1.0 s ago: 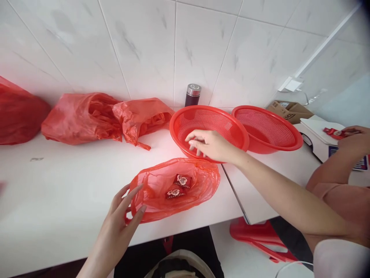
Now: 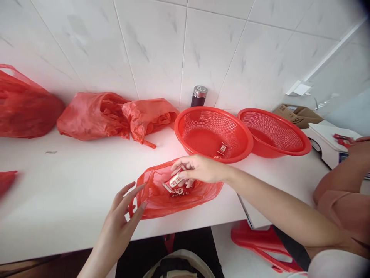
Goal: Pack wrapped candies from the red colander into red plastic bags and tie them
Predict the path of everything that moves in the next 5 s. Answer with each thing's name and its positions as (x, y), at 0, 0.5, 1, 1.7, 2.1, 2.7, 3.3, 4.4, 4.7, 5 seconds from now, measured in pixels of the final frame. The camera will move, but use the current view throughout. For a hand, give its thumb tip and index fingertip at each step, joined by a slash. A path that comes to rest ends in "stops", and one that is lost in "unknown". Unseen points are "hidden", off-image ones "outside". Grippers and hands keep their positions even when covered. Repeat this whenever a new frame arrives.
red plastic bag: (173, 192) (178, 191) (176, 189) (174, 191) (175, 191) (175, 189) (173, 190) (154, 204) (138, 219) (140, 200)
red candy with white label: (173, 181) (168, 192) (168, 192) (168, 192) (168, 192) (168, 192) (168, 192) hidden hidden hidden
red candy with white label: (223, 148) (221, 149) (203, 142) (165, 183) (165, 183) (165, 183) (165, 183) hidden hidden hidden
orange wrapped candy: hidden hidden hidden hidden hidden (198, 147) (173, 183) (167, 205) hidden hidden
left hand: (144, 202)/(145, 186) (145, 204)/(146, 185) (140, 202)/(138, 185) (139, 204)/(137, 186) (138, 204)/(135, 187) (136, 206)/(131, 187) (133, 208)/(127, 192) (75, 193)/(82, 171) (52, 155)/(56, 143) (40, 138)/(54, 134)
right hand: (180, 174)/(173, 171) (220, 156)/(217, 146) (208, 137)/(204, 135) (209, 156)/(203, 151) (211, 159)/(212, 156) (199, 147)/(200, 148) (208, 175)/(202, 172) (222, 161)/(220, 161) (254, 126)/(248, 134) (246, 123)/(248, 118)

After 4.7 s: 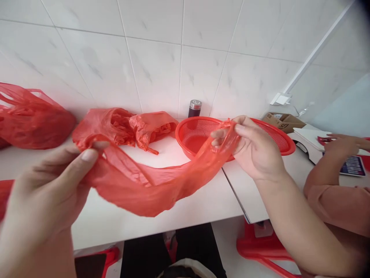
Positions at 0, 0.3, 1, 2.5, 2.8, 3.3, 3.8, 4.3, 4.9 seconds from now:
red plastic bag: (156, 188) (157, 176) (169, 211) (145, 173) (136, 177) (151, 182) (173, 180) (163, 199) (168, 197)
left hand: (103, 148)/(103, 141) (97, 138)/(101, 136) (148, 211)/(150, 187) (84, 114)/(103, 98) (159, 148)/(162, 137) (155, 132)/(157, 153) (153, 161)/(166, 154) (142, 184)/(146, 188) (154, 183)/(156, 188)
right hand: (228, 127)/(227, 133) (220, 124)/(223, 122) (189, 205)/(183, 199) (198, 107)/(194, 97) (151, 127)/(141, 122) (160, 158)/(162, 156) (169, 152)/(162, 154) (201, 169)/(208, 176) (182, 191)/(184, 189)

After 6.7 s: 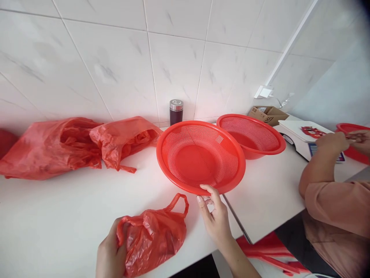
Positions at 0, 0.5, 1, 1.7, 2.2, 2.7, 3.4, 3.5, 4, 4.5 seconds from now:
red plastic bag: (153, 239) (153, 237) (149, 242) (155, 233) (154, 229) (154, 231) (148, 241) (150, 242) (141, 250) (139, 223)
red plastic colander: (201, 158) (200, 154) (199, 150) stops
left hand: (128, 232)/(130, 228) (127, 225)/(132, 228) (122, 229)/(128, 228) (136, 222)/(143, 224) (129, 223)/(137, 219) (139, 227)/(144, 221) (116, 233)/(133, 214) (110, 239)/(130, 225) (47, 260)/(66, 235) (131, 211)/(135, 216)
right hand: (201, 198)/(201, 187) (195, 188)/(194, 179) (167, 229)/(168, 201) (166, 205)/(157, 201) (166, 204)/(160, 204) (156, 219)/(153, 208) (150, 223)/(151, 209) (159, 209)/(162, 204) (167, 200)/(169, 202) (158, 209)/(169, 175)

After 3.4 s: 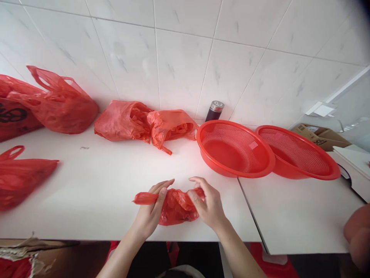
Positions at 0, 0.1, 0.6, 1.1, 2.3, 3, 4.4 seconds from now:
red plastic bag: (178, 207) (179, 209) (174, 210) (176, 191) (28, 194) stops
red plastic bag: (21, 180) (21, 180) (21, 180) (21, 180) (21, 180) outside (173, 202)
left hand: (165, 189)/(174, 182) (161, 191)/(171, 189) (134, 185)/(138, 177) (180, 177)/(180, 182) outside outside (179, 186)/(181, 190)
right hand: (190, 192)/(189, 183) (196, 185)/(196, 183) (203, 180)/(203, 184) (198, 183)/(208, 162) (178, 191)/(178, 194) (176, 192)/(177, 195) (197, 189)/(197, 192)

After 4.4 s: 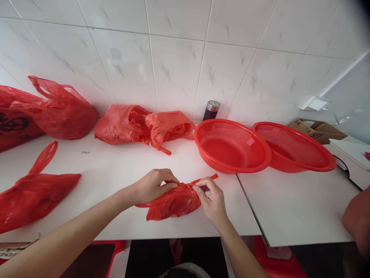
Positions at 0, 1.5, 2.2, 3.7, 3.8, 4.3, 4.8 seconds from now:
red plastic bag: (173, 201) (183, 191) (182, 207) (176, 201) (176, 194) (177, 180) (176, 176)
red candy with black-lettered white label: hidden hidden hidden hidden hidden (183, 176) (181, 166)
left hand: (178, 184)/(180, 188) (152, 170)/(154, 172) (161, 199)/(164, 203) (159, 217)/(160, 193) (158, 209)/(161, 189) (172, 178)/(176, 168) (176, 169)/(179, 163)
right hand: (196, 186)/(195, 190) (226, 178)/(225, 182) (189, 200)/(190, 211) (198, 211)/(189, 183) (194, 202)/(190, 179) (188, 186)/(179, 177) (183, 164)/(182, 164)

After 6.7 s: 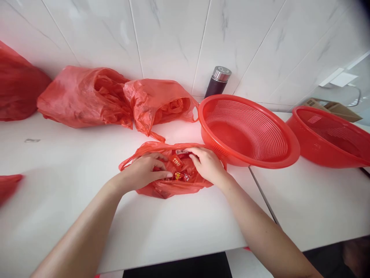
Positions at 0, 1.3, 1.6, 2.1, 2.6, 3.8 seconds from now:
orange-red candy with yellow lettering: (176, 162) (176, 162) (176, 162) (176, 162) (179, 155) hidden
left hand: (173, 173)/(169, 178) (169, 172)/(177, 166) (168, 171)/(174, 164) (168, 172)/(174, 166) (168, 161)/(172, 153) (168, 167)/(166, 163)
right hand: (191, 156)/(182, 152) (187, 157)/(185, 153) (187, 153)/(186, 149) (191, 150)/(185, 146) (187, 152)/(182, 147) (185, 171)/(184, 165)

